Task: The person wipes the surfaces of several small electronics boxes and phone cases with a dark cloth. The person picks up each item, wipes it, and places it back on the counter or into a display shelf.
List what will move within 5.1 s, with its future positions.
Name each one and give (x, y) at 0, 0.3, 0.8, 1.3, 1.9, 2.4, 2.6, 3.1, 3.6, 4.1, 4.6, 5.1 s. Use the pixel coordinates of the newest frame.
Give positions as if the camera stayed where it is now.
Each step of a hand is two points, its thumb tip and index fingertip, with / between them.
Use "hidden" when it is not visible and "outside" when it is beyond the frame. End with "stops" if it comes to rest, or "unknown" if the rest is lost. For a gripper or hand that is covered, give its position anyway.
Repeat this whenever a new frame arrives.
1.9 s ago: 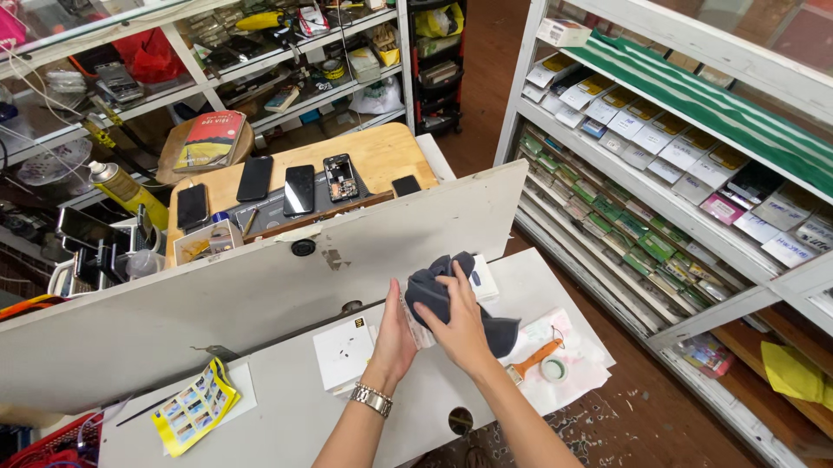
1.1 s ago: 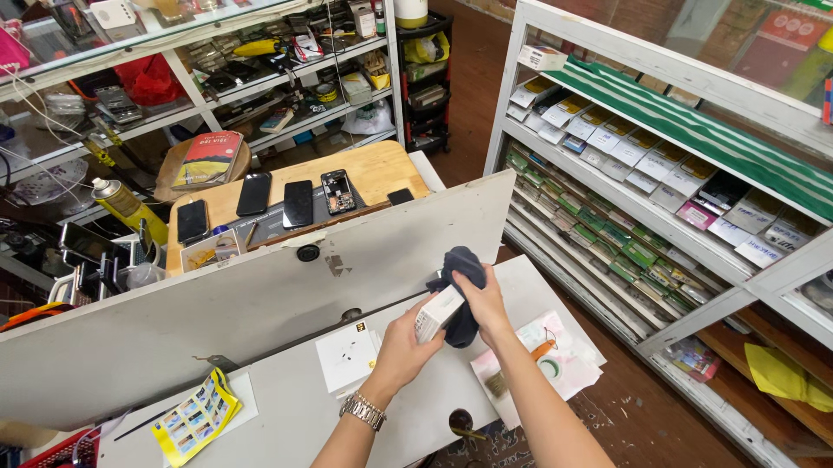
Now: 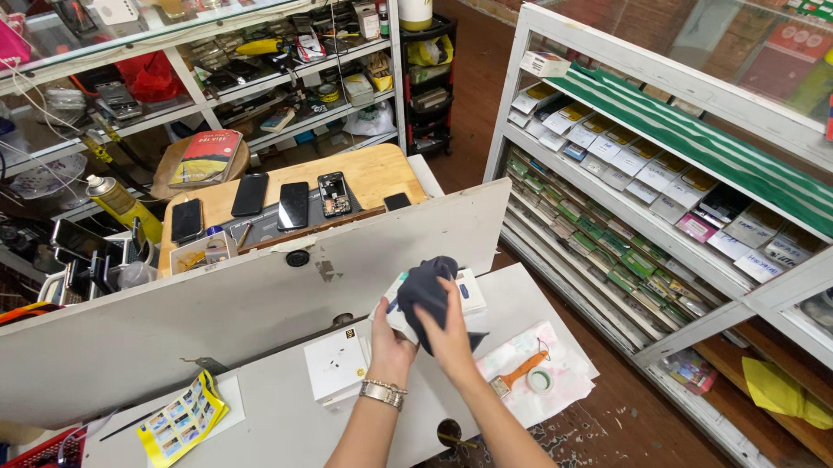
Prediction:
dark cloth: (428, 296) (459, 279) (451, 298) (450, 329) (515, 304) (507, 296) (453, 288) (480, 294) (427, 295) (407, 320) (420, 322) (503, 307)
white microphone box with teal corner: (405, 306) (419, 314) (405, 316) (409, 299) (406, 339) (399, 358) stops
white microphone box with teal corner: (470, 294) (470, 294) (470, 294) (470, 294) (470, 294) (454, 273) (446, 253) (419, 285) (387, 311) (346, 306) (385, 303) (413, 326)
left hand: (383, 297)/(399, 290) (388, 301)/(403, 299) (384, 286)/(400, 287) (386, 281)/(381, 293) (399, 321)/(374, 311) (443, 303)/(432, 302) (433, 279)/(444, 279) (429, 314)/(414, 282) (403, 332)/(397, 303) (323, 298)/(346, 288) (364, 287)/(375, 292) (414, 305)/(388, 309)
right hand: (430, 298)/(449, 274) (459, 269)/(468, 256) (446, 278)/(443, 273) (456, 291)/(442, 296) (533, 274)/(527, 276) (521, 274)/(512, 278) (450, 288)/(472, 264) (477, 271)/(482, 266) (435, 274)/(418, 279) (420, 293)/(403, 291) (441, 286)/(411, 285) (528, 277)/(509, 279)

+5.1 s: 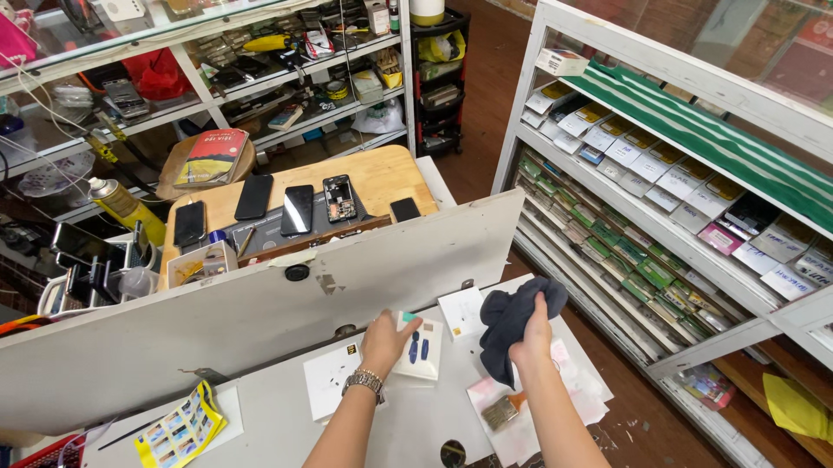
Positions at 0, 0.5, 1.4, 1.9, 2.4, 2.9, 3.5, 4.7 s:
dark cloth: (513, 322) (512, 324) (475, 280) (451, 301) (448, 340) (464, 334) (449, 335) (449, 335)
white microphone box with teal corner: (418, 347) (400, 362) stops
white earphone box with gold sticker: (462, 312) (461, 313) (447, 278) (433, 313) (406, 324) (327, 366) (324, 387) (318, 386)
white earphone box with gold sticker: (332, 380) (332, 380) (332, 380) (332, 380) (332, 380) (332, 380) (341, 415) (335, 417)
left hand: (419, 320)/(393, 323) (443, 323)/(423, 315) (451, 277)/(448, 282) (452, 324)/(440, 295) (418, 303)/(411, 293) (341, 341)/(318, 334) (311, 361)/(337, 364) (305, 367)/(341, 373)
right hand: (540, 293)/(520, 294) (524, 293)/(514, 295) (465, 285)/(483, 275) (456, 282)/(449, 285) (459, 289)/(435, 299) (425, 321)/(434, 307) (362, 364)/(376, 382) (356, 372)/(376, 372)

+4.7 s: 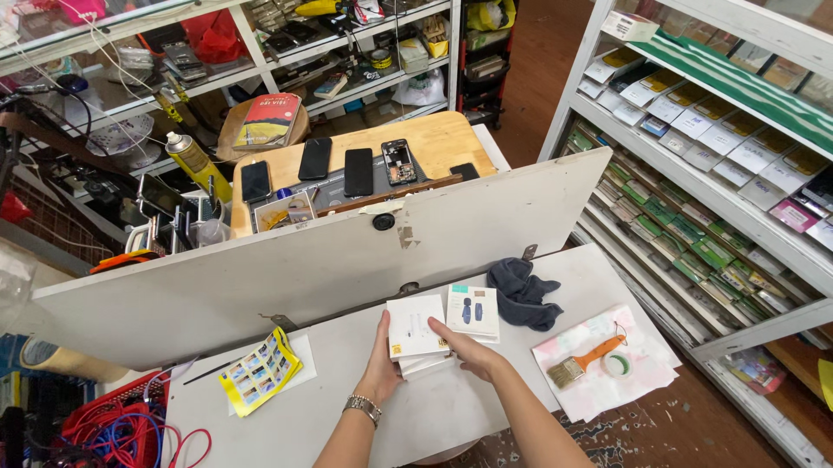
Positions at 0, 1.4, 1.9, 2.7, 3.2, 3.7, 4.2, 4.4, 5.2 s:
white earphone box with gold sticker: (416, 325) (789, 293) outside (785, 113) (732, 80) (684, 57) (679, 38) (675, 33) (681, 41)
white earphone box with gold sticker: (422, 359) (801, 336) outside (793, 144) (734, 111) (664, 95) (637, 83) (631, 80) (639, 64)
white earphone box with gold sticker: (424, 368) (774, 347) outside (795, 157) (745, 119) (669, 101) (644, 94) (636, 90) (623, 77)
white earphone box with gold sticker: (427, 376) (773, 356) outside (797, 166) (748, 127) (670, 107) (643, 102) (634, 96) (617, 85)
left hand: (386, 315)/(411, 326) (706, 274)/(681, 286) (772, 241)/(739, 251) (718, 130)/(695, 151) (674, 101)/(658, 124) (634, 75)/(624, 104) (616, 72)/(609, 102) (613, 67)/(608, 96) (622, 51)/(622, 84)
right hand: (432, 323)/(442, 329) (809, 298)/(743, 304) outside/(791, 270) (801, 112)/(750, 136) (738, 85)/(716, 106) (690, 67)/(679, 86) (681, 53)/(678, 70) (680, 53)/(685, 64) (676, 87)/(696, 70)

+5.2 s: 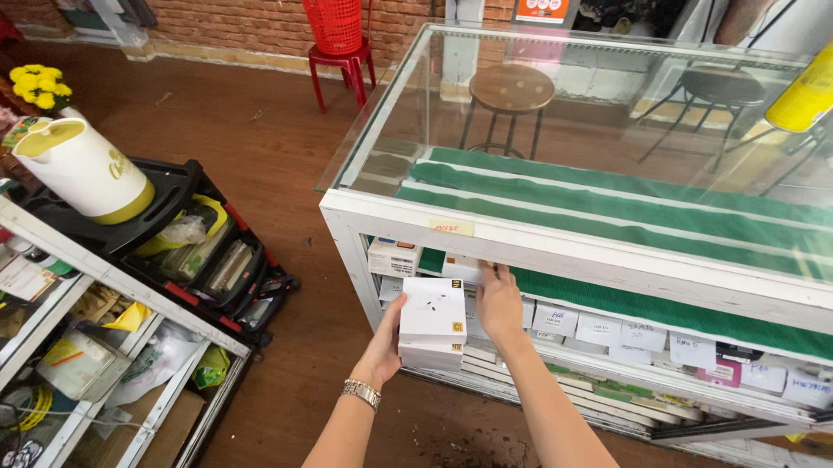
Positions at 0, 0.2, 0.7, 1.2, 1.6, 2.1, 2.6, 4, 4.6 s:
white earphone box with gold sticker: (432, 307) (438, 305) (443, 306) (474, 319) (524, 286) (503, 283) (499, 306) stops
white earphone box with gold sticker: (431, 346) (435, 344) (439, 344) (462, 359) (463, 328) (462, 324) (528, 360) (607, 364) (611, 346)
white earphone box with gold sticker: (431, 363) (434, 361) (437, 361) (461, 371) (459, 370) (459, 366) (507, 396) (541, 319) (540, 315)
left hand: (401, 296)/(419, 303) (406, 296)/(422, 303) (409, 293)/(421, 297) (442, 295)/(458, 307) (445, 300)/(458, 312) (442, 294)/(458, 307) (495, 320)/(497, 325) (539, 337)/(530, 316) (573, 345)/(556, 319)
right hand: (478, 286)/(483, 257) (474, 277)/(476, 253) (468, 297)/(482, 298) (508, 301)/(514, 302) (539, 279)/(553, 282) (521, 282)/(537, 282) (552, 356)/(558, 343) (627, 374)/(641, 356) (641, 342)/(646, 339)

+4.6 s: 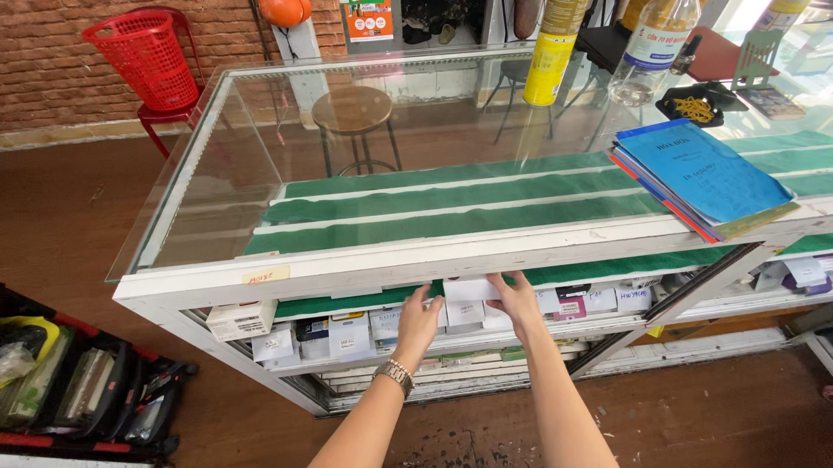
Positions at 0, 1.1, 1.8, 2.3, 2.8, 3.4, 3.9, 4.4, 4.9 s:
left hand: (440, 299)/(424, 282) (440, 326)/(437, 313) (634, 333)/(631, 336) (797, 405)/(795, 407) outside outside outside outside unknown
right hand: (490, 275)/(498, 272) (482, 306)/(482, 302) (660, 341)/(658, 337) outside outside outside outside outside outside

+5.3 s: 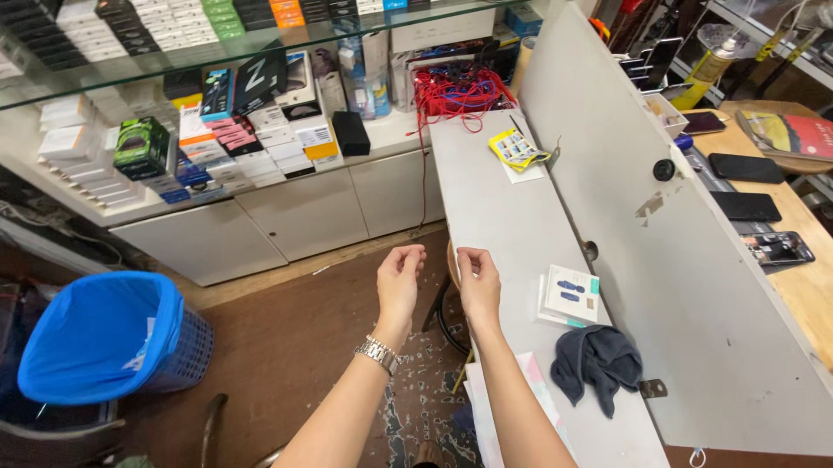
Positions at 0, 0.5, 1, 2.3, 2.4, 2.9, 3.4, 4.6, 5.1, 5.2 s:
dark cloth: (596, 365) (596, 365) (596, 365) (596, 365) (596, 365) (596, 365) (596, 365) (521, 171) (475, 148) (468, 159)
black box with letter Z: (260, 78) (260, 78) (260, 78) (230, 74) (240, 70) (331, 97) (491, 179) (477, 175) (447, 149) (446, 136)
left hand: (415, 249)/(423, 248) (509, 213)/(515, 218) (436, 132)/(443, 136) (259, 133)/(269, 141) (261, 130)/(270, 133) (321, 112)/(342, 123) (473, 180)/(487, 193) (471, 183)/(480, 188) (455, 186)/(455, 168) (457, 178)/(458, 159)
right hand: (463, 255)/(461, 254) (527, 235)/(534, 230) (462, 145)/(468, 145) (272, 101)/(283, 103) (288, 97)/(295, 101) (386, 133)/(383, 132) (580, 274)/(595, 280) (525, 178)/(540, 173) (478, 153)/(489, 147) (475, 151)/(484, 146)

